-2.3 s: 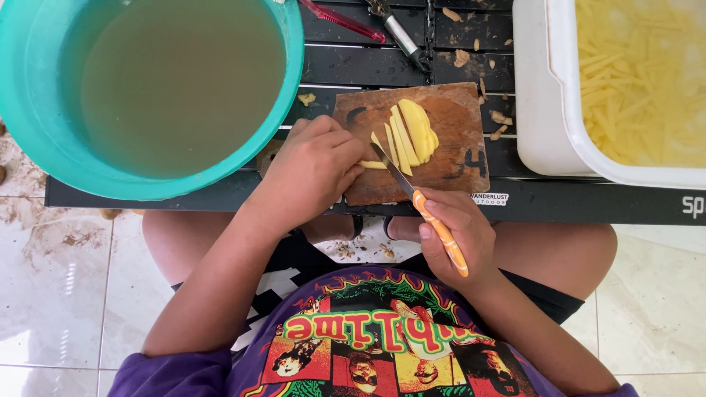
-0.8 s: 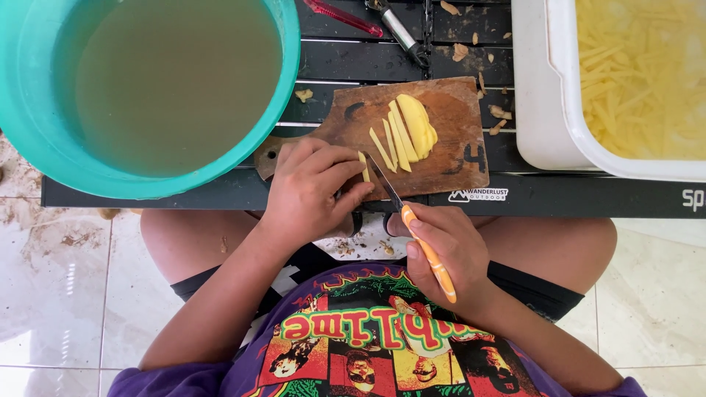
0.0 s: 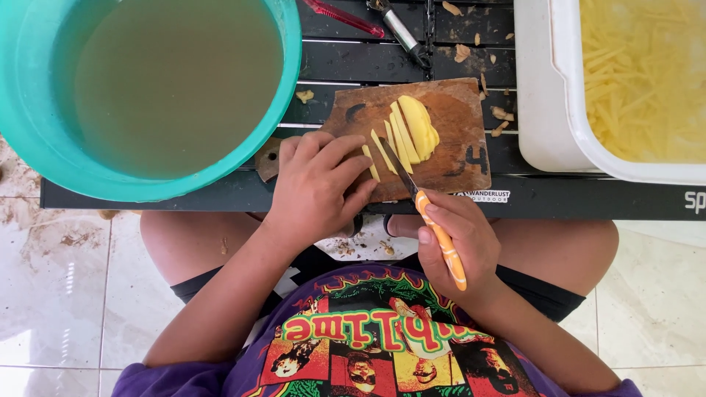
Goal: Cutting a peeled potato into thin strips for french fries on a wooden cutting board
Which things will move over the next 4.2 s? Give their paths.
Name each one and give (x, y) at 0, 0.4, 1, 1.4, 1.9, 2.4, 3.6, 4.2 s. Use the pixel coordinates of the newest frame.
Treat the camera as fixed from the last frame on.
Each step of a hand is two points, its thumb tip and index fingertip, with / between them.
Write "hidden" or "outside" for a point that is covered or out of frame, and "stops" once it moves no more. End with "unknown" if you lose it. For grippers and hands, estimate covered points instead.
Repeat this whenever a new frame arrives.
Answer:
knife with orange handle: (422, 205) (418, 217) (396, 217) (397, 220) (401, 218) (397, 217) (444, 203) (446, 207)
bunch of short thin potato strips: (371, 163) (367, 165) (367, 167) (366, 167) (369, 172) (369, 168) (385, 149) (382, 151)
left hand: (377, 175)/(374, 161) (373, 178)/(364, 161) (367, 177)/(363, 149) (359, 180)/(371, 153) (361, 179)/(369, 153) (363, 179)/(363, 165) (371, 160)/(367, 155) (370, 164)/(366, 156)
right hand: (421, 229)/(423, 206) (419, 242)/(420, 219) (392, 240)/(396, 223) (392, 239)/(394, 224) (394, 238)/(401, 220) (394, 238)/(391, 227) (448, 223)/(453, 204) (451, 228)/(455, 208)

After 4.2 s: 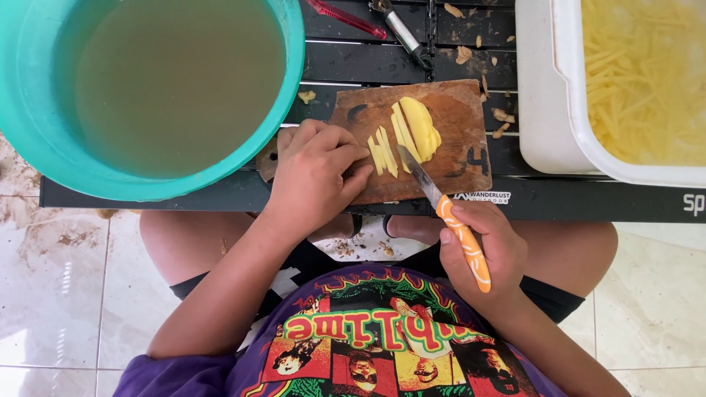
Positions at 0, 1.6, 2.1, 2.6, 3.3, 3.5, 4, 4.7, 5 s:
knife with orange handle: (445, 208) hidden (472, 208) (419, 177) (410, 177) (405, 173) (413, 178) (424, 205) (427, 216)
long potato strip stack: (402, 141) (403, 148) (393, 148) (389, 150) (389, 152) (386, 149) (391, 156) stops
left hand: (369, 165)/(366, 157) (382, 175)/(406, 154) (381, 173)/(385, 141) (394, 175)/(385, 140) (390, 173)/(384, 139) (370, 140)/(380, 119) (374, 125)/(384, 121) (379, 123)/(380, 121) (379, 121)/(379, 120)

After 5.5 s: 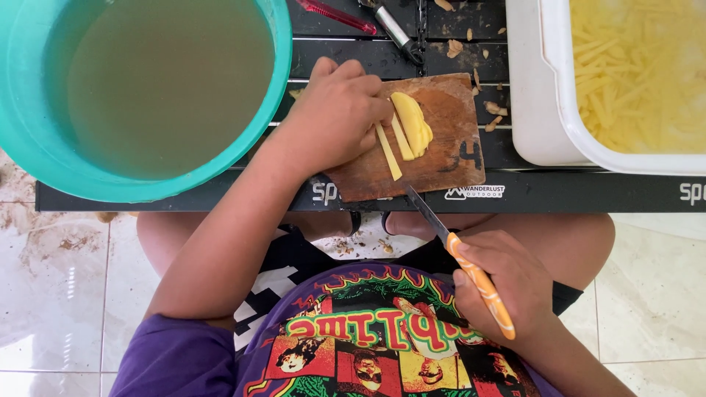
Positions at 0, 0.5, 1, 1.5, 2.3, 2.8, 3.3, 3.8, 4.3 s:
knife with orange handle: (457, 248) (467, 233) (464, 231) (463, 221) (455, 191) (700, 162) (696, 181) (692, 198) (416, 185)
long potato strip stack: (388, 152) (391, 155) (392, 154) (384, 155) (389, 160) (664, 55) hidden hidden hidden
long potato strip stack: (400, 133) (400, 133) (400, 133) (400, 133) (400, 133) (401, 132) (392, 155) (376, 159) (373, 149)
left hand: (370, 121)/(379, 116) (379, 173)/(386, 159) (379, 181)/(386, 162) (378, 174)/(373, 156) (375, 192)/(382, 160) (381, 158)/(398, 123) (380, 147)/(381, 140) (361, 158)/(366, 143) (376, 173)/(358, 136)
right hand: (459, 271)/(464, 246) (469, 259)/(485, 233) (466, 255)/(477, 231) (476, 241)/(475, 218) (475, 201)/(472, 182) outside/(704, 166) outside (691, 242)/(680, 219) (412, 209)/(419, 178)

